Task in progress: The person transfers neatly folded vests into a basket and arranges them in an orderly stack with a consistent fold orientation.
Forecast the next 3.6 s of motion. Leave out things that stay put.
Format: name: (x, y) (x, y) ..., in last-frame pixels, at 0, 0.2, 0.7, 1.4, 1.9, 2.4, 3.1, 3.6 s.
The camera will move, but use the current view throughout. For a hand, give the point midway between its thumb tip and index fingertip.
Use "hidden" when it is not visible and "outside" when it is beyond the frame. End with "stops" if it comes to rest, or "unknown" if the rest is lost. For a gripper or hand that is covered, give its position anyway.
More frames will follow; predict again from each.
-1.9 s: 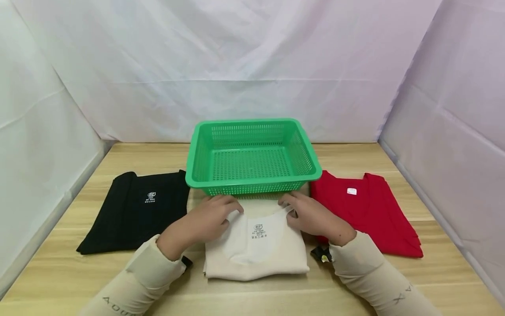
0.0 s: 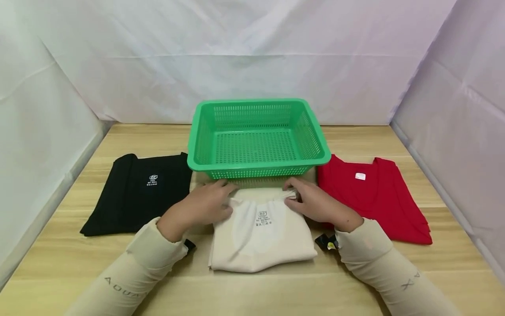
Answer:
left hand: (234, 197) (231, 203) (233, 206) (238, 202) (245, 206) (243, 208) (240, 224) (242, 224)
right hand: (285, 197) (283, 199) (289, 206) (290, 206) (288, 204) (285, 209) (287, 223) (289, 223)

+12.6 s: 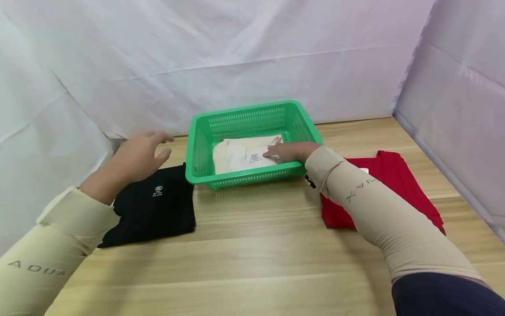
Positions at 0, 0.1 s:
left hand: (173, 146) (166, 161)

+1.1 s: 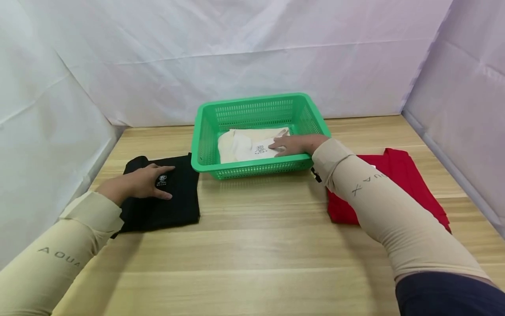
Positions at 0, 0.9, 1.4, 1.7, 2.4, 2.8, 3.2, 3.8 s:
black folded vest: (157, 194) (166, 212) (177, 221) (183, 224) (199, 228) stops
left hand: (172, 182) (183, 199) (193, 206) (197, 207) (213, 213) stops

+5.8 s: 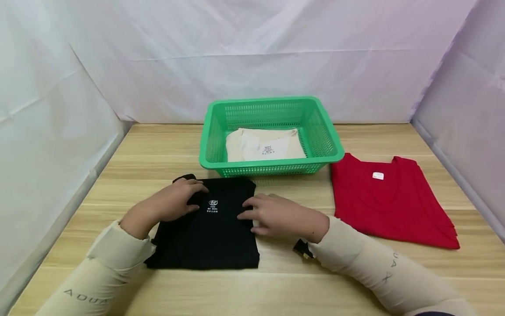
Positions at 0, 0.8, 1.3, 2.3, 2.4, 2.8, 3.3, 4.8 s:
black folded vest: (208, 225) (234, 229) (254, 231) (255, 232) (255, 232) (254, 236) (254, 235) (258, 238)
left hand: (201, 201) (222, 208) (240, 206) (238, 199) (236, 198) (232, 198) (229, 199) (245, 209)
right hand: (245, 225) (268, 224) (279, 206) (281, 206) (280, 206) (281, 201) (287, 203) (280, 207)

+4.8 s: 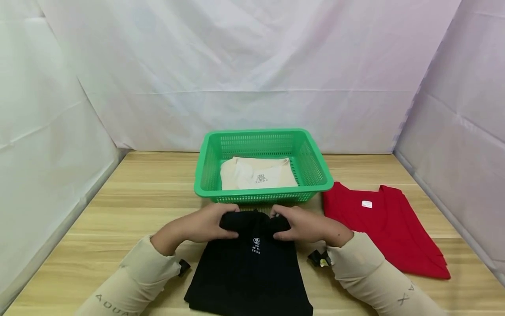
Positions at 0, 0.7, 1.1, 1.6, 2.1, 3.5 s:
black folded vest: (251, 264) (250, 264) (250, 264) (251, 259) (251, 259) (253, 250)
left hand: (238, 234) (233, 239) (221, 254) (232, 248) (224, 255) (230, 238)
right hand: (273, 232) (282, 250) (284, 253) (284, 251) (280, 248) (274, 236)

